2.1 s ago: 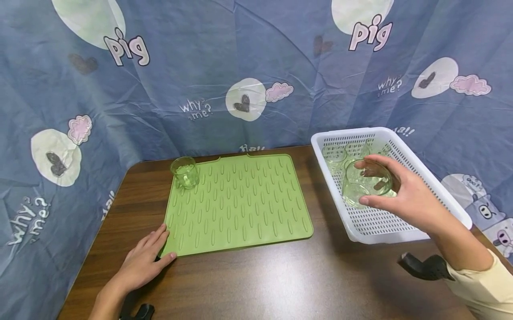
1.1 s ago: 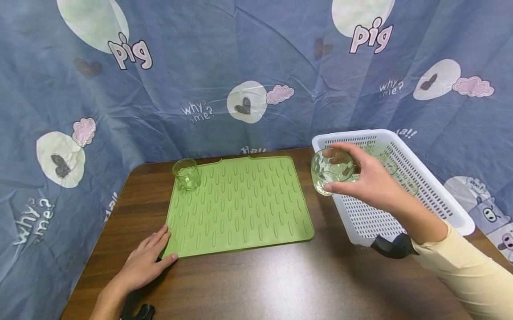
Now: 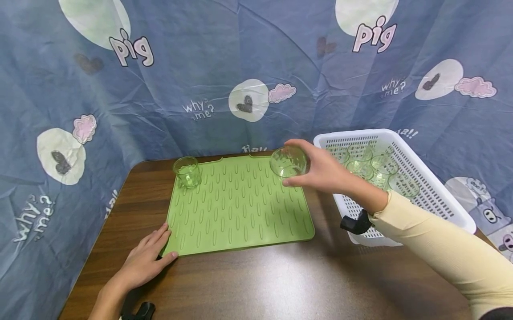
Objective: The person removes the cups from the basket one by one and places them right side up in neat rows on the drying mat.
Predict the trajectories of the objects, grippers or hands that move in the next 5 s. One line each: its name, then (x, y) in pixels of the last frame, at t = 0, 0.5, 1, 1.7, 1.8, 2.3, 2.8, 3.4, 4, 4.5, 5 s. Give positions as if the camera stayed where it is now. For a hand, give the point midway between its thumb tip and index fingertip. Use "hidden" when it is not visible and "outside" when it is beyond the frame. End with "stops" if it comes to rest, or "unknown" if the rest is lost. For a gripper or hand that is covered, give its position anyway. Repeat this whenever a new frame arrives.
clear green glass cup: (288, 164) (276, 164) (267, 160) (251, 168) (249, 170) (239, 171) (237, 165) (230, 164) (225, 165) stops
right hand: (276, 163) (264, 161) (254, 156) (239, 165) (238, 166) (228, 167) (227, 158) (221, 157) (218, 159) stops

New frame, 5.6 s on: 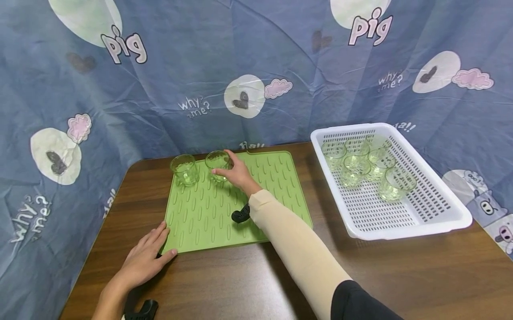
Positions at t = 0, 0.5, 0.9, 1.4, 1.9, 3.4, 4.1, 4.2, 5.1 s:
right hand: (211, 159) (210, 159) (212, 158) (215, 152) (214, 154) (313, 169) (397, 173) (402, 173) (391, 179)

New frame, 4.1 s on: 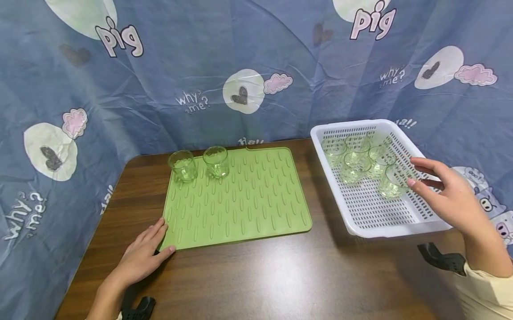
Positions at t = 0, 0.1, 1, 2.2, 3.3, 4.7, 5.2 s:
clear green glass cup: (396, 181) (396, 181) (396, 181) (394, 184) (394, 187) (420, 174) (426, 169)
right hand: (399, 170) (403, 170) (392, 176) (386, 178) (382, 182) (409, 166) (413, 163)

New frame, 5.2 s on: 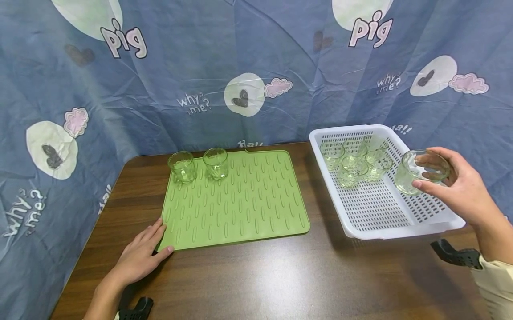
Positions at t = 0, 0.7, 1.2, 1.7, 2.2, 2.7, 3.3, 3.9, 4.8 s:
clear green glass cup: (421, 172) (407, 170) (371, 168) (333, 163) (297, 148) (271, 148) (257, 145) (253, 151) (250, 161)
right hand: (409, 166) (394, 167) (359, 165) (320, 159) (286, 144) (259, 143) (246, 137) (244, 144) (242, 152)

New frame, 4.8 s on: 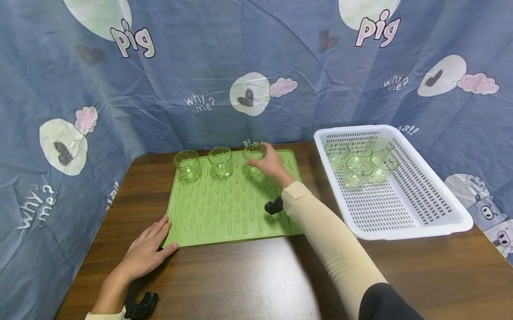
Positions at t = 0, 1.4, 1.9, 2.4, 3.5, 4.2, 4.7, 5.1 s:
right hand: (247, 151) (246, 153) (251, 146) (253, 142) (293, 152) (345, 139) (352, 148) (349, 154)

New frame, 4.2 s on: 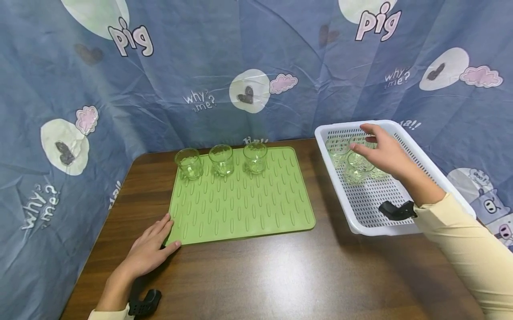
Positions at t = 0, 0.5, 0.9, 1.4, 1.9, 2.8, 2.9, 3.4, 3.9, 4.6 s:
right hand: (346, 135) (353, 145) (350, 150) (348, 154) (348, 158) (346, 163) stops

